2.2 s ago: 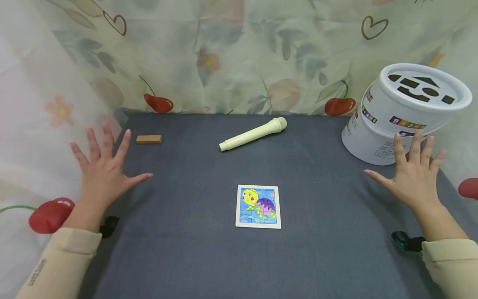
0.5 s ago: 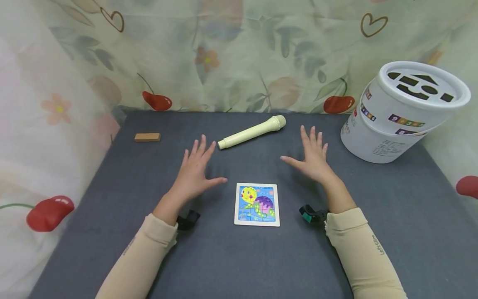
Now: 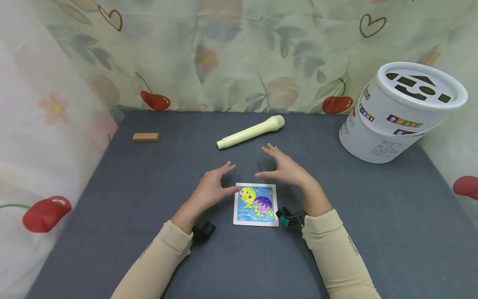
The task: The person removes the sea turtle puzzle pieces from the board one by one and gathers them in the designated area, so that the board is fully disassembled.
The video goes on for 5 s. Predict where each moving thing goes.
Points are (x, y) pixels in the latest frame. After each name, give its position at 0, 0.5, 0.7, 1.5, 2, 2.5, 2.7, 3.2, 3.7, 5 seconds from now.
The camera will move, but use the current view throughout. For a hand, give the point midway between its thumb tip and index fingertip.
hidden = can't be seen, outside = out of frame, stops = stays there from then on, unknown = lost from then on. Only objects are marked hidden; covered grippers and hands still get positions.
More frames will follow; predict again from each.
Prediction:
blue and yellow corner puzzle piece: (245, 192) (245, 192) (245, 192) (245, 192) (245, 192) (245, 192) (244, 192) (244, 191) (244, 190) (291, 187)
left hand: (238, 175) (243, 185) (243, 187) stops
right hand: (259, 160) (244, 184) (244, 188) (244, 190) (244, 188) (243, 188) (242, 188) (244, 186) (245, 186) (290, 182)

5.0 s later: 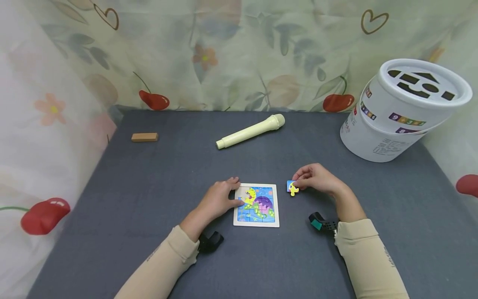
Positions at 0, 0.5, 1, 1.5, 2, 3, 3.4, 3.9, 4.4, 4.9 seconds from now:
right hand: (291, 182) (291, 182) (291, 182) (290, 182) (282, 178) (252, 190) stops

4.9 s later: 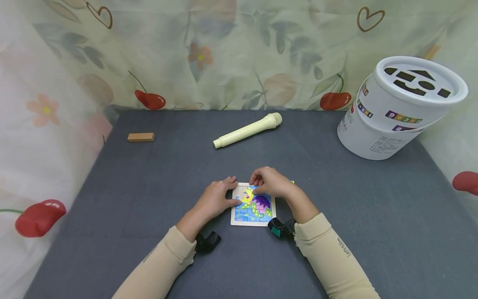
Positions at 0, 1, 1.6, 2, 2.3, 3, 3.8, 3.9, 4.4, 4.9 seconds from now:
yellow and blue edge puzzle piece: (252, 190) (252, 190) (265, 188) (282, 184) (295, 185) (305, 186) stops
right hand: (252, 188) (253, 186) (266, 183) (281, 180) (293, 181) (303, 181) stops

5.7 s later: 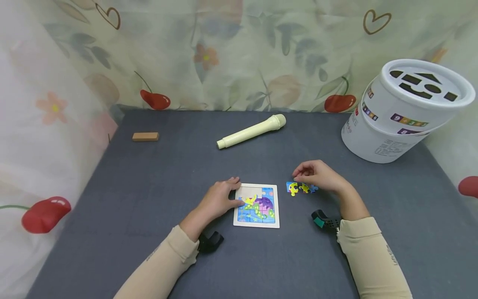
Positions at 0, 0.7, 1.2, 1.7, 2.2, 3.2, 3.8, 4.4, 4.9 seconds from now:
blue corner puzzle piece with purple tab: (267, 193) (267, 193) (267, 193) (267, 193) (268, 192) (268, 191) (274, 188) (303, 186) (321, 185)
right hand: (292, 177) (268, 183) (265, 188) (266, 190) (265, 189) (267, 186) (273, 183) (301, 180) (319, 179)

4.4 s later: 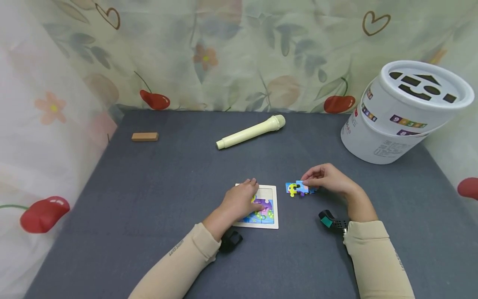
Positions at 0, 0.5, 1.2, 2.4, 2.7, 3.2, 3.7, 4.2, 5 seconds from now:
blue corner puzzle piece with purple tab: (302, 187) (320, 186) (324, 189) stops
right hand: (300, 181) (318, 180) (322, 182) (321, 184) (321, 184) (321, 184) (320, 182) (315, 176) (266, 184)

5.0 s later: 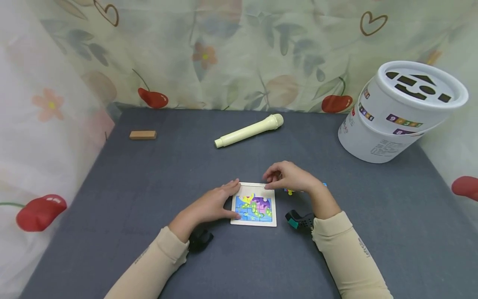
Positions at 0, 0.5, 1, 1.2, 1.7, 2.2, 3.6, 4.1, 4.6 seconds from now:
right hand: (264, 183) (245, 195) stops

